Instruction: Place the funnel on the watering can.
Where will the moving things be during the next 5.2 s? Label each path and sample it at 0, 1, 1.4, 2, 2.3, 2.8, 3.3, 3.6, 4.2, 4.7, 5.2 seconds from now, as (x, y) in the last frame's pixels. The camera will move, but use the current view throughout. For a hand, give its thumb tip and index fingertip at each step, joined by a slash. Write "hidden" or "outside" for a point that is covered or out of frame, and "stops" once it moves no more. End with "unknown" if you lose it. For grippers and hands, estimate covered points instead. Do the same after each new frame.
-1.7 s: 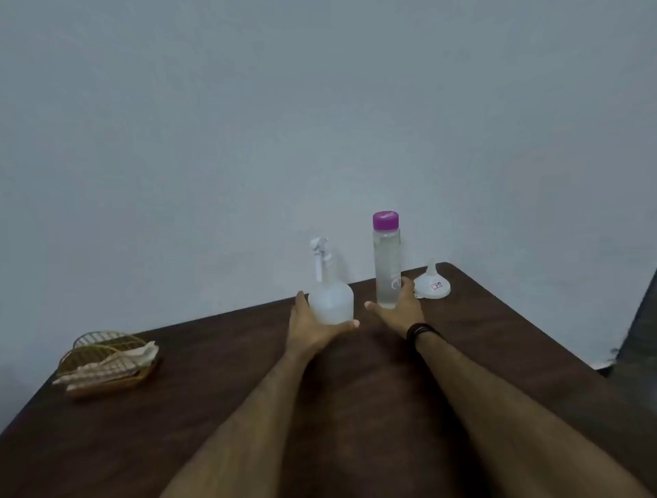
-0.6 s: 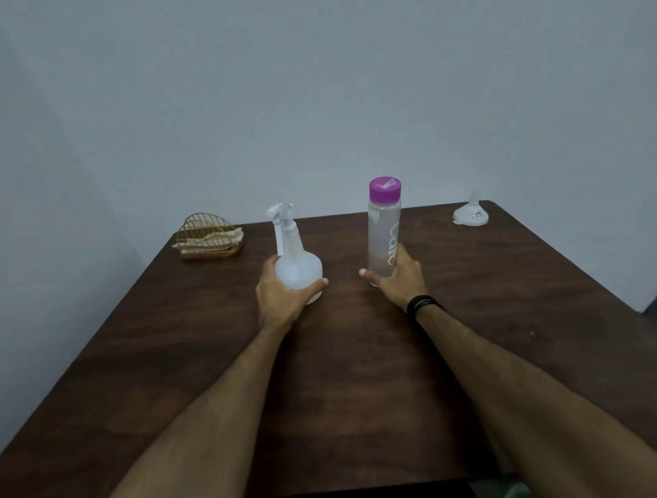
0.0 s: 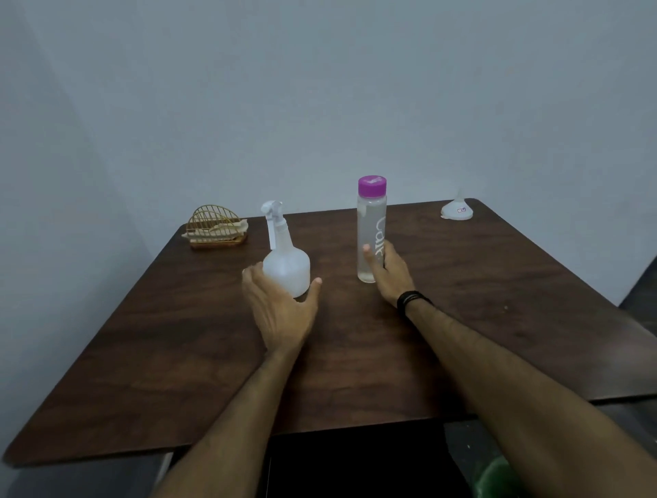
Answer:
white trigger spray nozzle with tube: (273, 212) (273, 212) (273, 212) (273, 212) (273, 212) (273, 212) (273, 212) (278, 210) (283, 211) (285, 206) (212, 82)
white plastic funnel: (457, 208) (457, 208) (453, 209) (443, 248) (442, 261) stops
left hand: (320, 282)/(260, 264) (451, 253)/(423, 234) (450, 250)/(422, 232) (436, 281)/(414, 258) (409, 308)/(401, 279) (318, 293)/(309, 305) (268, 226)/(270, 219) (284, 227)/(294, 221) (298, 231)/(294, 219) (294, 226)/(289, 224) (241, 112)/(237, 120)
right hand: (362, 244)/(372, 245) (446, 231)/(477, 213) (445, 210)/(457, 203) (445, 239)/(448, 240) (441, 256)/(448, 247) (364, 285)/(372, 278) (279, 271)/(302, 235) (275, 275)/(288, 242) (277, 272)/(290, 241) stops

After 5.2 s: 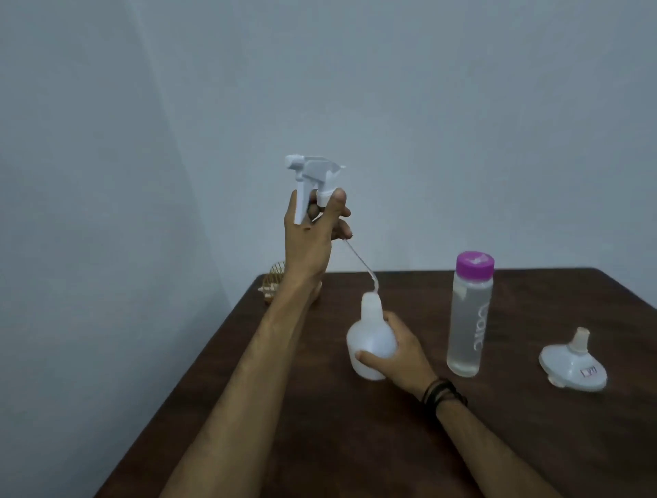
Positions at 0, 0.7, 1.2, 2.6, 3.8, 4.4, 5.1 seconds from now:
translucent white spray bottle body: (372, 341) (373, 345) (375, 344) (380, 343) (379, 363) (385, 351) (399, 372)
white trigger spray nozzle with tube: (316, 173) (315, 314) (314, 371) (321, 380) stops
white plastic funnel: (573, 365) (573, 365) (573, 365) (525, 389) (407, 311) (392, 271) (408, 308)
left hand: (337, 193)/(332, 199) (319, 323)/(301, 316) (307, 377)/(290, 356) (402, 341)/(368, 320) (380, 294)/(388, 295) (395, 337)/(382, 322) (409, 355)/(393, 324)
right hand: (355, 352)/(372, 313) (357, 359)/(376, 319) (362, 359)/(385, 316) (496, 397)/(524, 373) (393, 327)/(436, 258) (378, 287)/(399, 261) (388, 337)/(432, 271)

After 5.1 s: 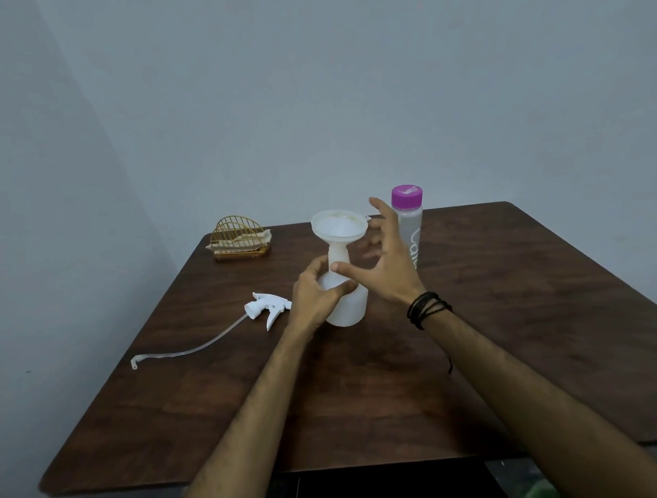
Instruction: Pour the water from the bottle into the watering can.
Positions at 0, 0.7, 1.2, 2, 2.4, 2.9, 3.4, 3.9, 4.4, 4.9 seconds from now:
clear water bottle: (410, 236) (412, 252) (439, 275) (437, 274) (437, 274) (438, 270) (437, 264) (442, 265) (442, 266) (436, 268)
purple bottle cap: (407, 196) (407, 196) (448, 219) (448, 220) (450, 215) (452, 208) (342, 279) (300, 335) (294, 337) (288, 339)
left hand: (354, 281)/(339, 256) (403, 280)/(391, 269) (461, 236)/(462, 198) (450, 242)/(475, 211) (479, 228)/(465, 208) (477, 216)/(440, 207) (371, 283)/(335, 274) (317, 345)/(286, 320) (369, 276)/(318, 251) (384, 234)/(309, 201)
right hand: (333, 264)/(369, 202) (389, 261)/(414, 244) (417, 285)/(440, 258) (416, 285)/(442, 258) (417, 284)/(444, 256) (416, 285)/(443, 255) (414, 286)/(441, 264) (416, 285)/(443, 261) (416, 285)/(443, 266) (407, 260)/(433, 234)

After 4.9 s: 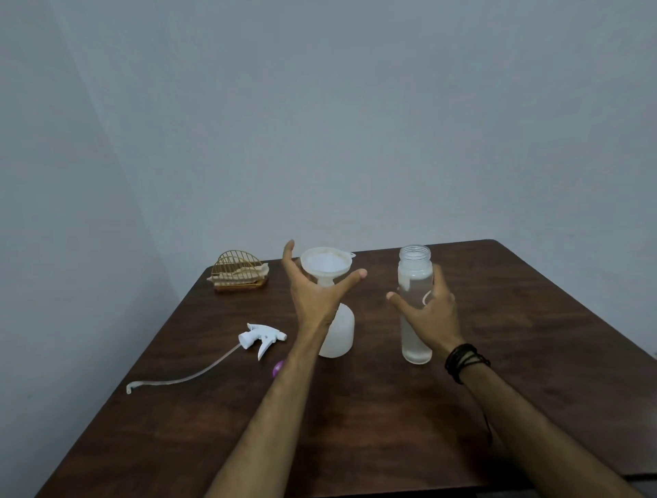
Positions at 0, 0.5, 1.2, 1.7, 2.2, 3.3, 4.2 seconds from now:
clear water bottle: (415, 303) (389, 270) (381, 255) (383, 251) (390, 250) (393, 244) (393, 241)
white plastic funnel: (326, 263) (322, 262) (312, 265) stops
left hand: (365, 271)/(299, 240) (353, 267)/(312, 243) stops
right hand: (388, 294)/(411, 271) (366, 272)/(379, 246) (379, 267)/(367, 240) (380, 262)/(366, 237) (382, 258)/(369, 235) (384, 253)/(367, 228) (386, 249)/(366, 225)

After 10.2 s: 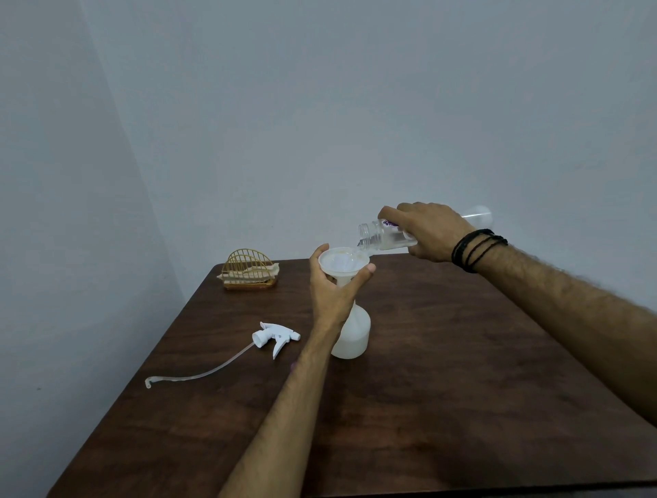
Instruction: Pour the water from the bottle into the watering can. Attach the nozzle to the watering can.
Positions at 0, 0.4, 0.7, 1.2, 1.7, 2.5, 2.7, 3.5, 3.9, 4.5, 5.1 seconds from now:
clear water bottle: (418, 230) (419, 229) (419, 227) (420, 223) (420, 217) (405, 246) (414, 275) (406, 319) (370, 327) stops
left hand: (372, 267)/(328, 244) (373, 266)/(329, 244) (373, 265)/(330, 244) (374, 265)/(329, 244) (373, 267)/(329, 244) (374, 269)/(329, 247) (377, 272)/(331, 249) (292, 296)/(270, 289) (254, 341)/(240, 325) (257, 337)/(254, 325) (270, 330)/(264, 309)
right hand: (413, 236)/(387, 215) (414, 236)/(387, 215) (413, 233)/(386, 214) (415, 229)/(387, 213) (413, 220)/(383, 210) (398, 259)/(382, 233) (388, 281)/(397, 252) (378, 317)/(393, 294) (344, 329)/(356, 302) (343, 326)/(356, 300) (342, 327)/(354, 294)

